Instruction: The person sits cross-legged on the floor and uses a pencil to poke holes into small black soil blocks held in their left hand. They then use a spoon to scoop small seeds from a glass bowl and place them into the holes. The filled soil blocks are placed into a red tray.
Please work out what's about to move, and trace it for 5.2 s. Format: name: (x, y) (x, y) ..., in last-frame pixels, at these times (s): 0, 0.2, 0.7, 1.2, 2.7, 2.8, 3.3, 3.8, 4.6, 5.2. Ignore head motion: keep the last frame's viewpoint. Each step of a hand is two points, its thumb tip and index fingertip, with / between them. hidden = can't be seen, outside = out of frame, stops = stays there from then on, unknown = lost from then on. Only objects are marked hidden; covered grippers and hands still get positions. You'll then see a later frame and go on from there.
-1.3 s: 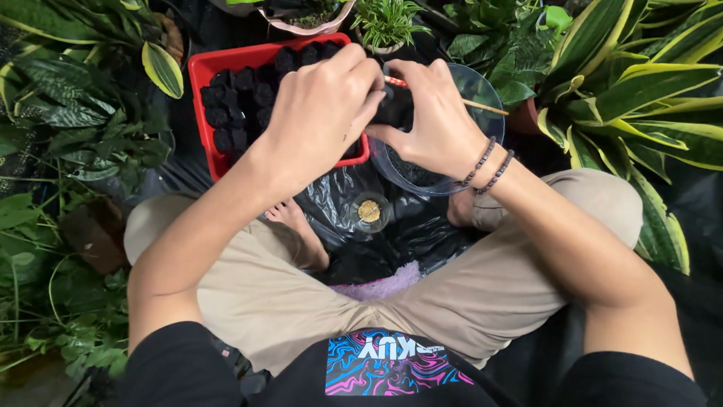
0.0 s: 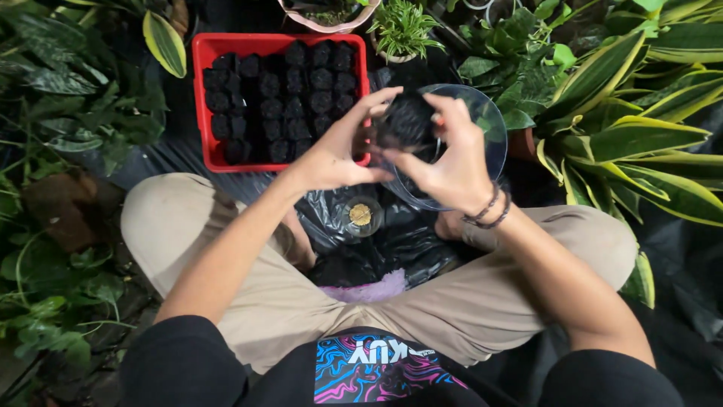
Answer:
small black soil block: (407, 121) (392, 140) (387, 142) (378, 140) stops
wooden stick with red patterned end: (435, 118) (421, 138) (420, 134) (570, 96) (450, 159) (447, 164) (444, 169) (443, 167) (439, 169) (433, 176)
left hand: (394, 179)/(396, 86) (401, 183)/(407, 101) (401, 171)/(406, 106) (388, 167)/(383, 124) (376, 161)/(383, 113) (376, 161)/(383, 112) (376, 160)/(383, 112) (376, 162)/(383, 113) (376, 161)/(383, 114) (380, 158)/(385, 115)
right hand: (388, 155)/(422, 98) (378, 169)/(403, 116) (379, 172)/(397, 114) (589, 96)/(537, 72) (465, 174)/(456, 171) (457, 184)/(454, 178) (445, 195)/(449, 182) (431, 198)/(447, 182) (425, 194)/(441, 180) (428, 192)/(434, 187)

